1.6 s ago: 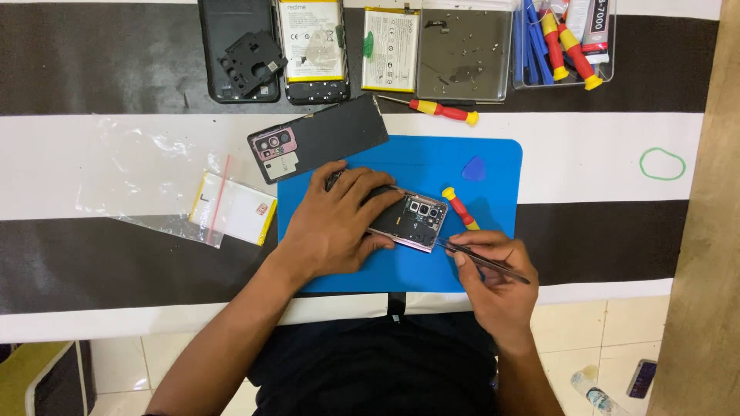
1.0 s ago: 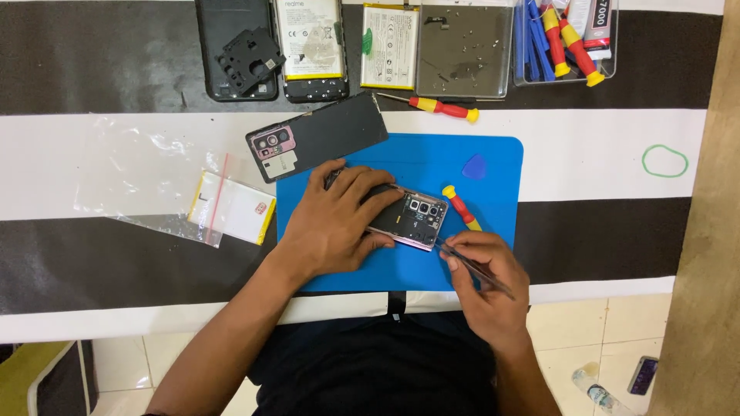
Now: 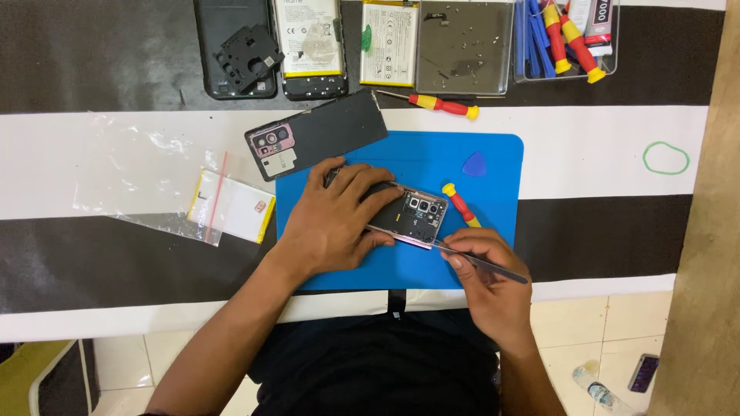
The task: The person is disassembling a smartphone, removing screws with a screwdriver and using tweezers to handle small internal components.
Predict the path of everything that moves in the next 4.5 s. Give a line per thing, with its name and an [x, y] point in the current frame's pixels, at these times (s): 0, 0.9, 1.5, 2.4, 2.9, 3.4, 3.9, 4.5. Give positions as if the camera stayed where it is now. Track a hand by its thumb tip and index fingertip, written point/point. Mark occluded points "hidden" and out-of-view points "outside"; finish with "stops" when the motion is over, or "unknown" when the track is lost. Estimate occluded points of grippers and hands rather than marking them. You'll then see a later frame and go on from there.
metal tweezers: [482, 263] [492, 249] [488, 245] [488, 243] [486, 244] [487, 245] [489, 244] [487, 255]
right hand: [452, 257]/[450, 245] [463, 250]/[476, 243] [461, 244]/[474, 238] [459, 240]/[470, 234] [460, 237]/[471, 235] [460, 237]/[471, 236] [464, 233]/[474, 237] [461, 244]/[477, 245]

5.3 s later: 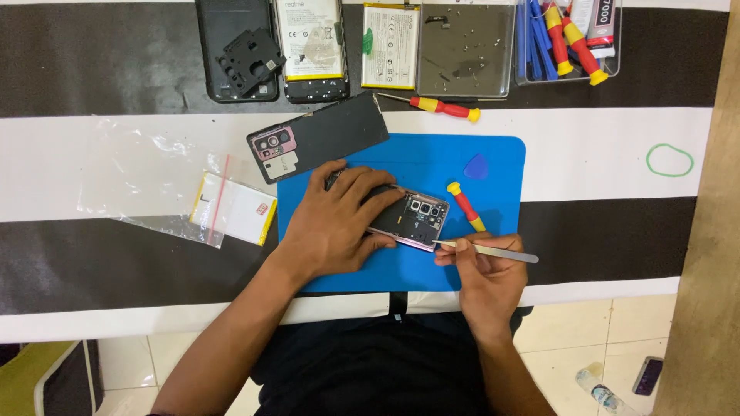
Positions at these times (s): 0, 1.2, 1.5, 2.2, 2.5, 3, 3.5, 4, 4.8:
metal tweezers: [488, 251] [485, 263] [490, 259] [486, 266] stops
right hand: [462, 239]/[475, 242] [458, 250]/[471, 250] [460, 252]/[475, 252] [454, 256]/[471, 255] stops

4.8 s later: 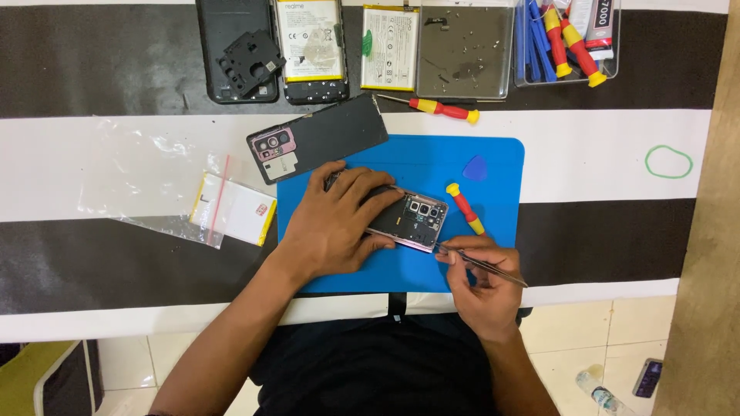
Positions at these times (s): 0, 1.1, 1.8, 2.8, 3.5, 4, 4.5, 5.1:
metal tweezers: [483, 265] [484, 262] [482, 265] [488, 251] [488, 247] [488, 247] [485, 251] [509, 241]
right hand: [452, 254]/[467, 253] [451, 253]/[467, 252] [446, 258]/[468, 250] [460, 245]/[465, 247] [456, 242]/[466, 244] [458, 240]/[466, 243] [457, 246]/[464, 246] [483, 234]/[492, 236]

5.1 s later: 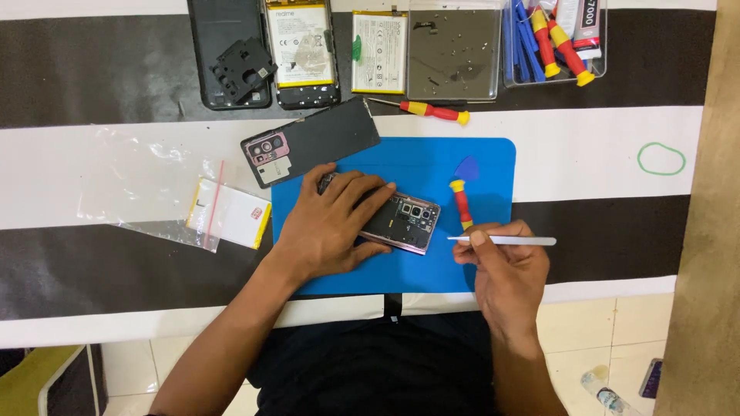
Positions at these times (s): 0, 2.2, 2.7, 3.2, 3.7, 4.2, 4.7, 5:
metal tweezers: [502, 240] [494, 144] [498, 142] [504, 137] [525, 146] [540, 171] [535, 167] [534, 166]
right hand: [476, 234]/[485, 235] [462, 142]/[473, 138] [462, 151]/[469, 141] [468, 148]/[477, 133] [492, 153]/[503, 140] [512, 169]/[517, 164] [507, 164]/[514, 161] [506, 164]/[512, 161]

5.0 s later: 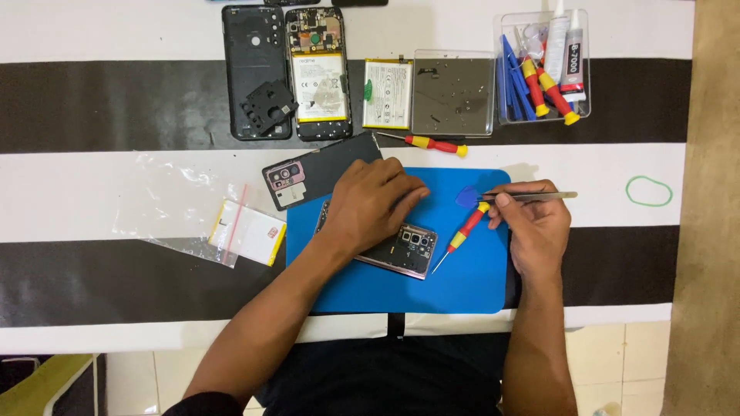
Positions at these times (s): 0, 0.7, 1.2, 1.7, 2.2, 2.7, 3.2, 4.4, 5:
metal tweezers: [526, 196] [524, 196] [509, 260] [475, 280] [473, 274] [478, 268] [473, 257] [502, 233] [499, 230]
right hand: [500, 194]/[507, 191] [497, 196]/[504, 192] [472, 250]/[489, 251] [446, 265]/[457, 269] [444, 258]/[453, 265] [446, 255]/[453, 260] [444, 252]/[450, 254] [477, 222]/[485, 223] [475, 220]/[484, 220]

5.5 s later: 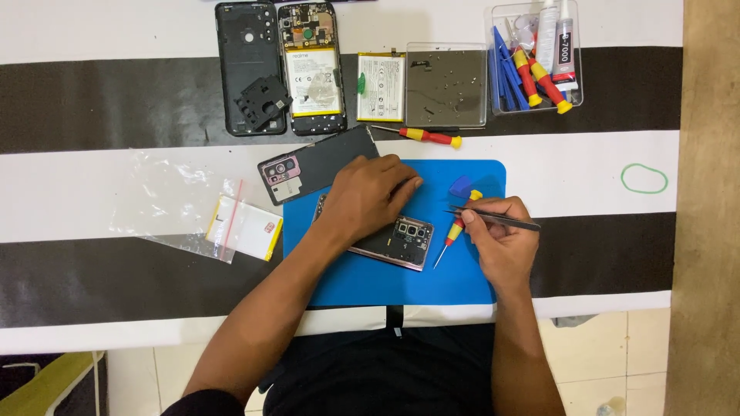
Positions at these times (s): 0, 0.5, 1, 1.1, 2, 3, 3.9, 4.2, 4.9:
metal tweezers: [494, 218] [494, 219] [493, 218] [493, 218] [494, 218] [488, 97] [492, 100] [493, 106] [490, 114]
left hand: [418, 179]/[416, 178] [418, 178]/[415, 177] [417, 177]/[415, 177] [417, 178]/[415, 177] [416, 178]/[415, 177] [418, 177]/[416, 176] [418, 176]/[416, 175] [418, 177]/[416, 176] [422, 153]/[425, 141]
right hand: [471, 209]/[478, 208] [469, 210]/[477, 209] [470, 210]/[477, 209] [469, 209]/[477, 208] [467, 209]/[478, 206] [471, 93]/[473, 95] [472, 95]/[475, 94] [470, 106]/[474, 101] [467, 115]/[470, 106]

